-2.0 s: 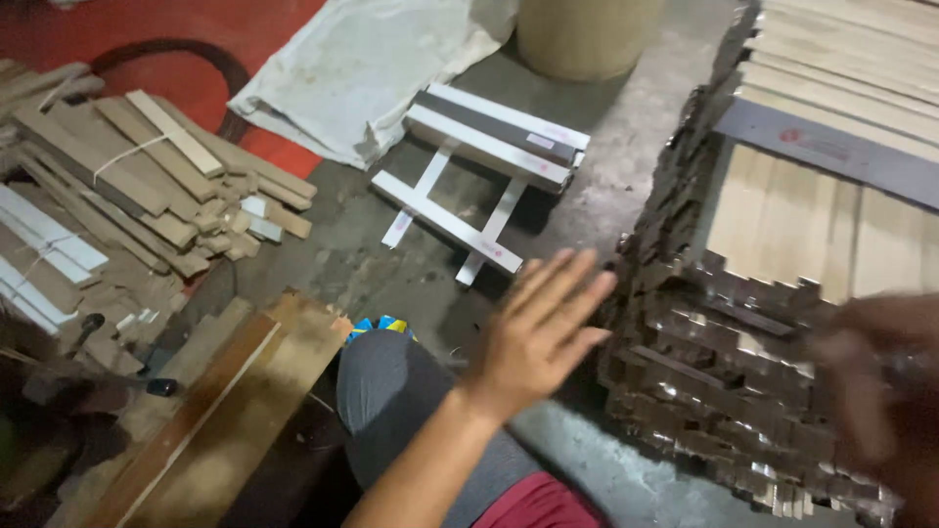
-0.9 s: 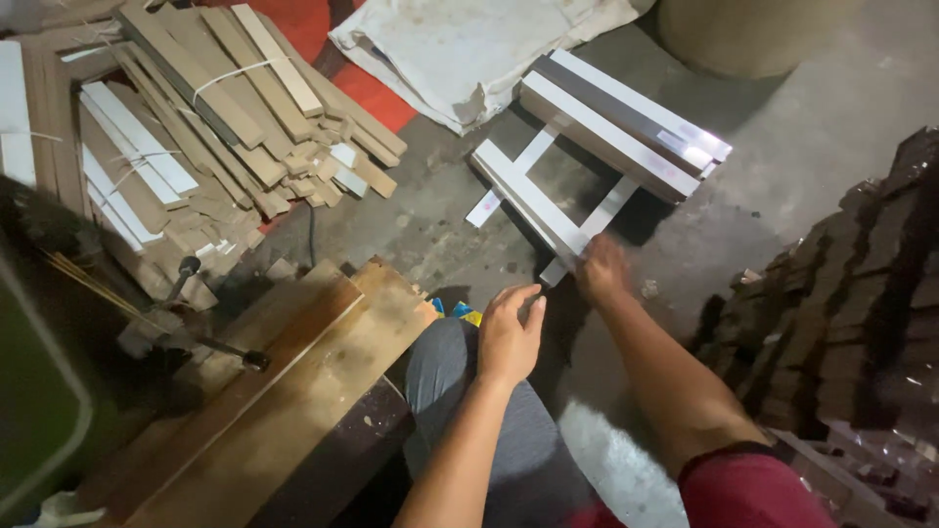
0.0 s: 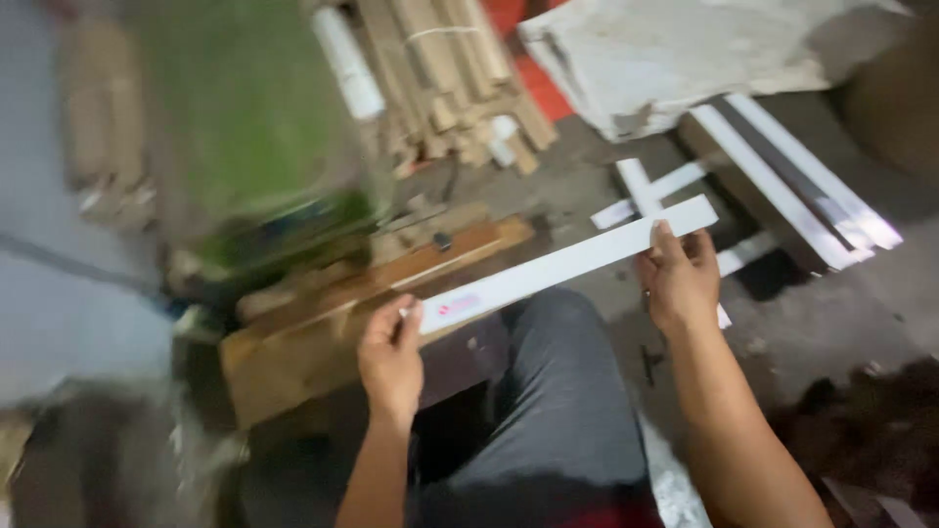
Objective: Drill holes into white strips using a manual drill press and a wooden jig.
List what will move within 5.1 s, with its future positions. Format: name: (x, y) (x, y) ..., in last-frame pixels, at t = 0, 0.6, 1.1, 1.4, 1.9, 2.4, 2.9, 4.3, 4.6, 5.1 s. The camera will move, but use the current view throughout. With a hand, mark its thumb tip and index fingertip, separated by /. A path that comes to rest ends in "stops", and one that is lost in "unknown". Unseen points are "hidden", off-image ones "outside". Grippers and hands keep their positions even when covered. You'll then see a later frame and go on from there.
white strip bundle with pink logo: (558, 267) (370, 281) stops
drill press feed handle with black knobs: (442, 241) (442, 241) (442, 241) (442, 241) (442, 241) (425, 230) (414, 193) (413, 207) (396, 159) (467, 195)
left hand: (419, 310)/(410, 301) (256, 338)/(241, 335) (262, 335)/(242, 333) (262, 334)/(243, 333) (316, 305)/(292, 296) (358, 298)/(350, 284) (352, 298)/(343, 285) (356, 298)/(349, 285) (341, 304)/(347, 287) (350, 304)/(349, 285)
right hand: (656, 225)/(674, 224) (485, 236)/(492, 230) (488, 236)/(491, 229) (488, 233)/(492, 229) (487, 220)/(490, 215) (389, 214)/(389, 222) (364, 122)/(354, 107) (420, 215)/(408, 198) (401, 144)/(388, 132) (459, 214)/(462, 219)

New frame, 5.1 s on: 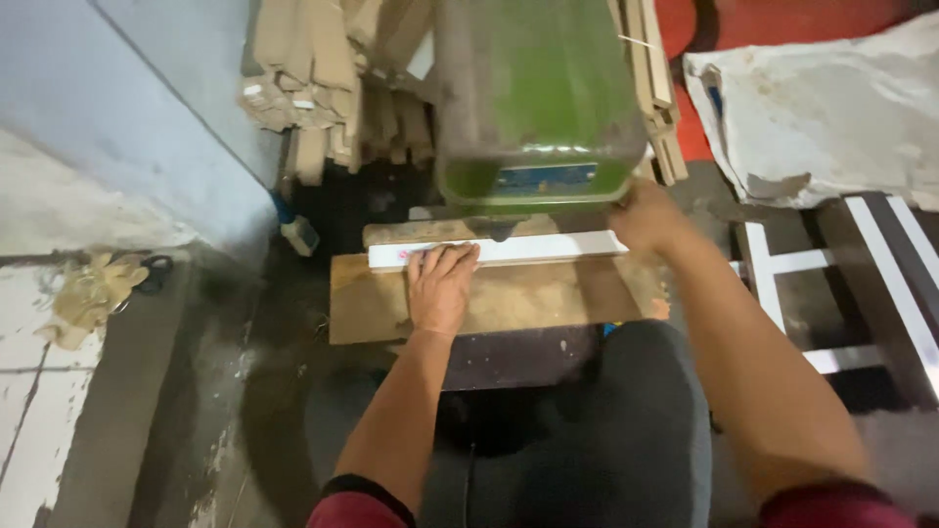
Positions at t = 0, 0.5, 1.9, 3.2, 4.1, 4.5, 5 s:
white strip bundle with pink logo: (499, 249) (499, 249) (549, 244) stops
drill press feed handle with black knobs: (628, 202) (602, 234) (602, 234) (622, 200) (615, 206) (636, 168) (587, 232)
left hand: (473, 265)/(479, 248) (377, 259)/(363, 259) (474, 259)/(466, 238) (472, 263)/(473, 246) (474, 262)/(474, 248) (475, 262)/(475, 248) (477, 258)/(467, 248)
right hand: (611, 218)/(611, 223) (628, 246)/(621, 252) (639, 224)/(631, 222) (615, 222)/(627, 188) (619, 226)/(621, 198) (644, 132)/(642, 129) (605, 222)/(590, 224)

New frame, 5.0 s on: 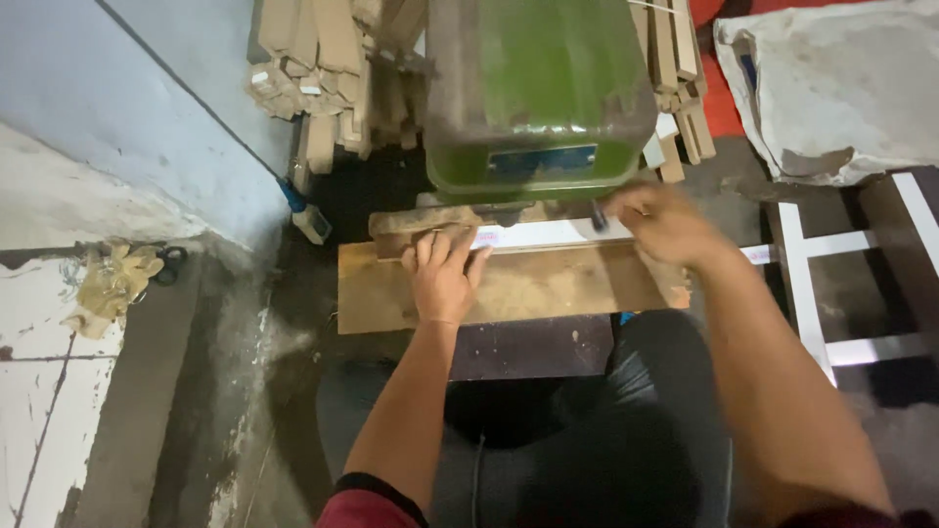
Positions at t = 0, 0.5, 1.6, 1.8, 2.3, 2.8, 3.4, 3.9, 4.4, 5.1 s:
white strip bundle with pink logo: (566, 232) (577, 228) (619, 225) (620, 226) (617, 225) (620, 228) (615, 236) (614, 238) (619, 229) (624, 226)
drill press feed handle with black knobs: (600, 219) (607, 220) (607, 220) (604, 220) (638, 193) (641, 173) (631, 194) (630, 196) (648, 155) (610, 224)
left hand: (484, 248)/(474, 236) (446, 239)/(444, 239) (485, 239)/(482, 228) (485, 238)/(480, 231) (485, 240)/(480, 232) (488, 240)/(484, 233) (484, 242)/(479, 233) (485, 238)/(481, 233) (488, 246)/(490, 234) (489, 241)/(489, 234)
right hand: (619, 208)/(604, 210) (717, 222)/(710, 228) (707, 207)/(698, 201) (609, 226)/(602, 222) (610, 68)/(592, 64) (639, 203)/(643, 160) (631, 222)/(635, 186) (628, 219)/(633, 189) (659, 110)/(653, 100) (731, 222)/(726, 212)

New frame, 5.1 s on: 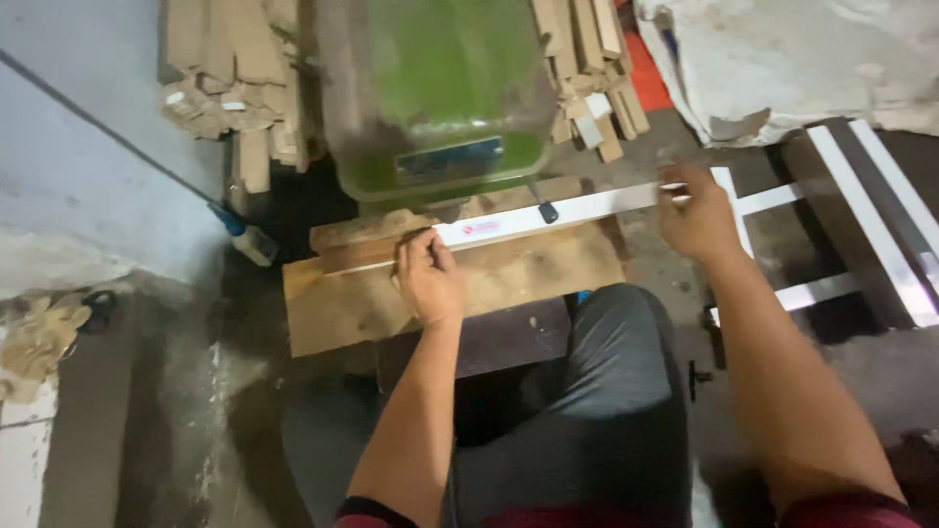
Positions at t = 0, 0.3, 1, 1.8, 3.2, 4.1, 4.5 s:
white strip bundle with pink logo: (565, 210) (557, 212) (388, 251) (391, 245) (383, 249) (385, 247) (390, 247)
drill press feed handle with black knobs: (547, 211) (547, 211) (547, 211) (547, 211) (548, 182) (551, 179) (565, 131)
left hand: (435, 242)/(434, 234) (425, 245)/(425, 238) (257, 285)/(247, 280) (379, 250)/(362, 240) (437, 251)/(422, 233) stops
right hand: (663, 194)/(657, 184) (689, 197)/(688, 193) (523, 235)/(524, 233) (570, 195)/(562, 212) (552, 208)/(550, 174) (560, 194)/(552, 169) (567, 105)/(565, 88)

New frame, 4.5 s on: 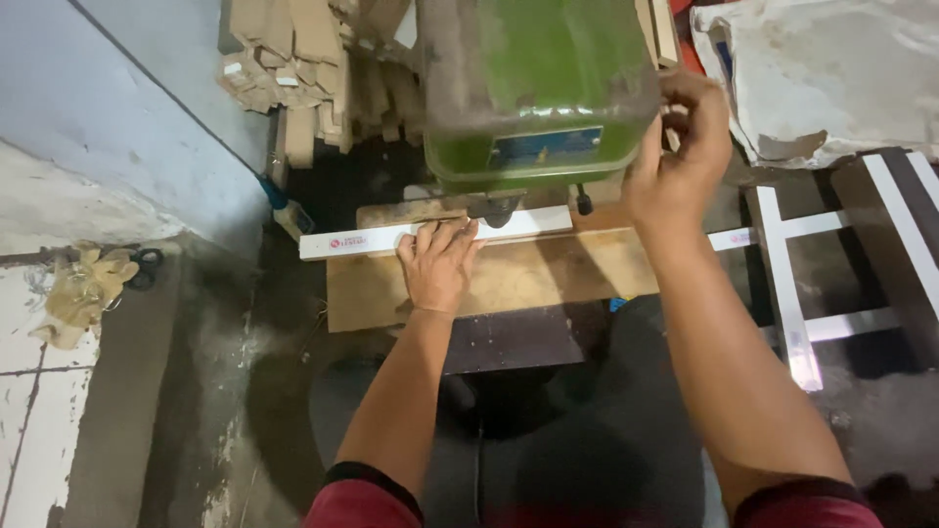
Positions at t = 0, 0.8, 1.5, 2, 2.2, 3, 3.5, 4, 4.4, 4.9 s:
white strip bundle with pink logo: (436, 233) (436, 231) (392, 243) (387, 243) (384, 242) (378, 240) stops
drill press feed handle with black knobs: (653, 129) (605, 207) (602, 208) (602, 208) (602, 208) (621, 188) (636, 159) (627, 177) stops
left hand: (481, 243)/(474, 223) (485, 244)/(476, 225) (294, 259)/(249, 251) (292, 255)/(251, 248) (435, 233)/(414, 227) (477, 243)/(475, 225) (470, 242)/(473, 225) (479, 240)/(469, 222) stops
right hand: (658, 102)/(657, 86) (605, 218)/(599, 229) (526, 242)/(525, 240) (514, 239)/(515, 232) (530, 238)/(533, 228) (570, 172)/(586, 192) (614, 66)/(614, 17) (635, 224)/(636, 169) stops

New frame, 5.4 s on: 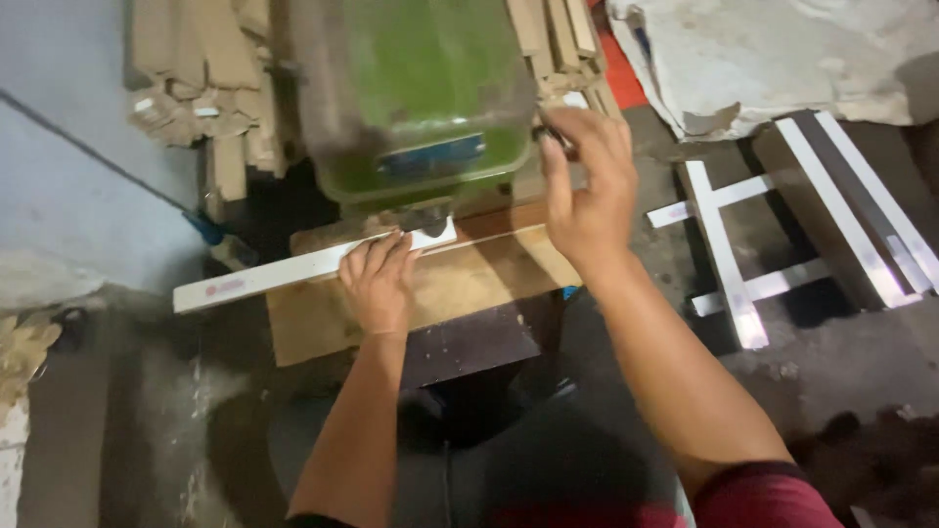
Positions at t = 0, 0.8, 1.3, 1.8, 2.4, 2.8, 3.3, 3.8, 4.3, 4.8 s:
white strip bundle with pink logo: (315, 264) (312, 268) (313, 263) (456, 248) (510, 219) (504, 219) (502, 218) (501, 219) (504, 219) (397, 256)
drill press feed handle with black knobs: (549, 136) (532, 207) (537, 205) (537, 205) (537, 205) (537, 205) (526, 208) (575, 183) (536, 206) (536, 206)
left hand: (420, 253)/(411, 239) (417, 257)/(409, 239) (203, 285)/(146, 297) (354, 284)/(319, 279) (413, 247)/(402, 232) (408, 246)/(403, 234) (409, 251)/(401, 234) (406, 251)/(400, 235) (407, 248)/(401, 235) (270, 284)/(261, 273)
right hand: (546, 139)/(543, 119) (536, 194)/(525, 210) (449, 247)/(451, 238) (585, 212)/(584, 211) (639, 185)/(645, 186) (638, 178)/(648, 174) (526, 208)/(526, 202) (539, 188)/(541, 183) (595, 198)/(589, 173) (513, 235)/(512, 230)

